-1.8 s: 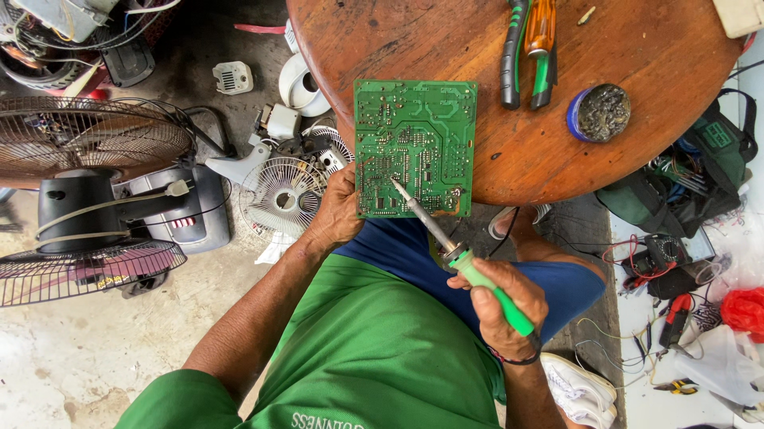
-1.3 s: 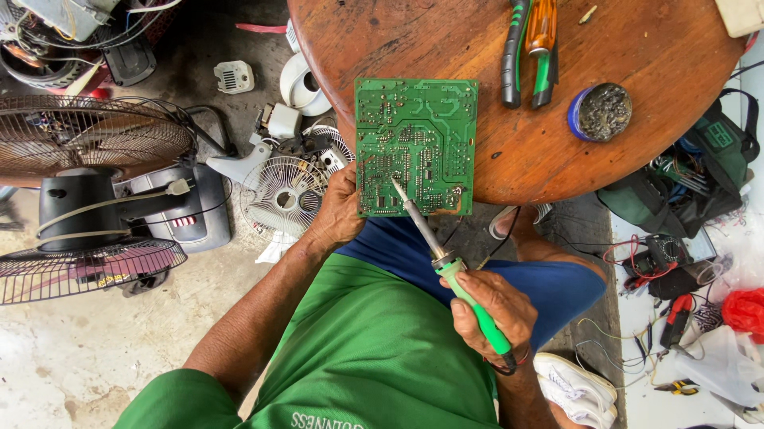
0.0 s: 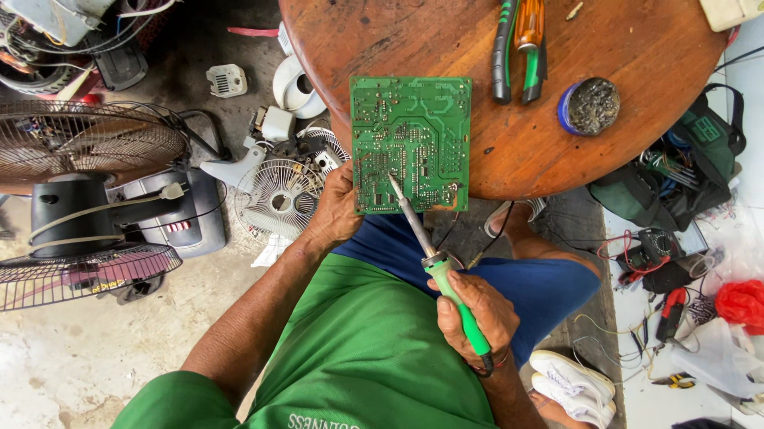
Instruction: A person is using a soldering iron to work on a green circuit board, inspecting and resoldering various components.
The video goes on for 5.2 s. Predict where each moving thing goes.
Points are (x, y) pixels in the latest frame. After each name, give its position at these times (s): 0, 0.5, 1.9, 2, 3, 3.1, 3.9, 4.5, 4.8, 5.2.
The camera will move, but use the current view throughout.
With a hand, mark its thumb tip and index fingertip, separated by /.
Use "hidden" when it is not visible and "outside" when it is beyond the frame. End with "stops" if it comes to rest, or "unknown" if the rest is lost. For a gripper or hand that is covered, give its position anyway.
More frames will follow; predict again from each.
green-handled soldering iron: (436, 262) (434, 262) (439, 265) (436, 264) (431, 264) (432, 265) (431, 265) (432, 266) (437, 263) (455, 252)
right hand: (443, 298)/(452, 275) (440, 300)/(448, 275) (443, 305)/(452, 279) (441, 304)/(450, 278) (434, 303)/(444, 279) (435, 304)/(444, 279) (436, 304)/(446, 279) (434, 304)/(438, 282) (442, 293)/(436, 281) (477, 283)/(474, 258)

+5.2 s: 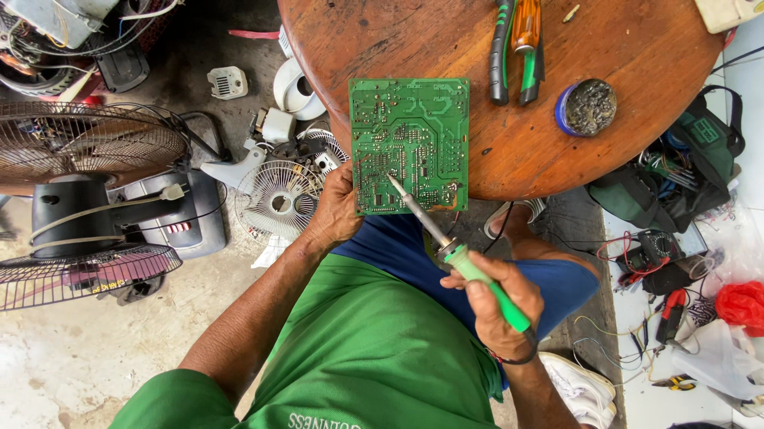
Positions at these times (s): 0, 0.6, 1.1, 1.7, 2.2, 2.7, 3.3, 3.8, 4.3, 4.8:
green circuit board: (411, 147) (411, 147) (410, 145) (410, 146) (409, 150) (423, 142) (420, 133) stops
green-handled soldering iron: (452, 251) (464, 249) (469, 255) (455, 257) (500, 283) (506, 292) (601, 295) (588, 391) (512, 274) (449, 258)
left hand: (384, 179)/(393, 167) (386, 178)/(392, 164) (387, 177)/(392, 165) (383, 177)/(390, 167) (392, 183)/(389, 175) (408, 173)/(414, 168) (396, 171)/(390, 191) (397, 174)/(389, 183) (396, 174)/(387, 187) (390, 173)/(380, 189)
right hand: (474, 283)/(471, 258) (494, 275)/(487, 249) (489, 287)/(488, 261) (477, 290)/(475, 265) (518, 328)/(523, 296) (522, 336)/(529, 304) (620, 418)/(600, 360) outside/(554, 405) (519, 365)/(530, 311) (453, 294)/(463, 273)

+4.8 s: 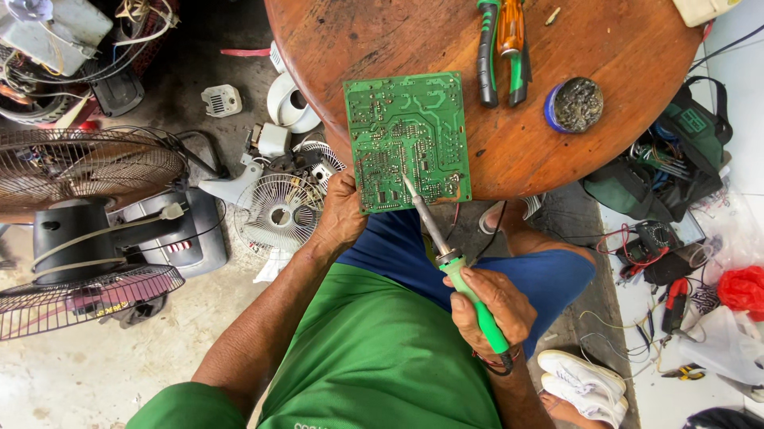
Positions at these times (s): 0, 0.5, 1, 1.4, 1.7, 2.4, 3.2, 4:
left hand: (387, 180)/(378, 196) (387, 179)/(385, 186) (386, 177)/(389, 185) (387, 179)/(389, 184) (388, 177)/(392, 178) (388, 178)/(386, 186) stops
right hand: (456, 295)/(464, 274) (448, 292)/(457, 270) (450, 295)/(458, 272) (441, 292)/(452, 270) (437, 293)/(447, 271) (443, 293)/(454, 271) (442, 293)/(452, 271) (450, 293)/(456, 270)

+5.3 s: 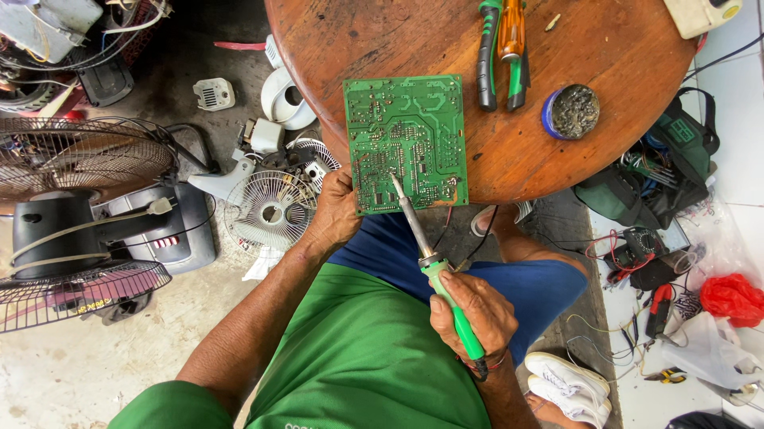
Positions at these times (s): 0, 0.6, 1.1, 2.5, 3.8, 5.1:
green-handled soldering iron: (432, 262) (424, 264) (426, 265) (436, 262) (419, 266) (417, 268)
right hand: (435, 297)/(444, 276) (421, 294)/(422, 284) (423, 294)/(422, 286) (432, 298)/(451, 278) (418, 294)/(419, 284) (418, 290)/(414, 285)

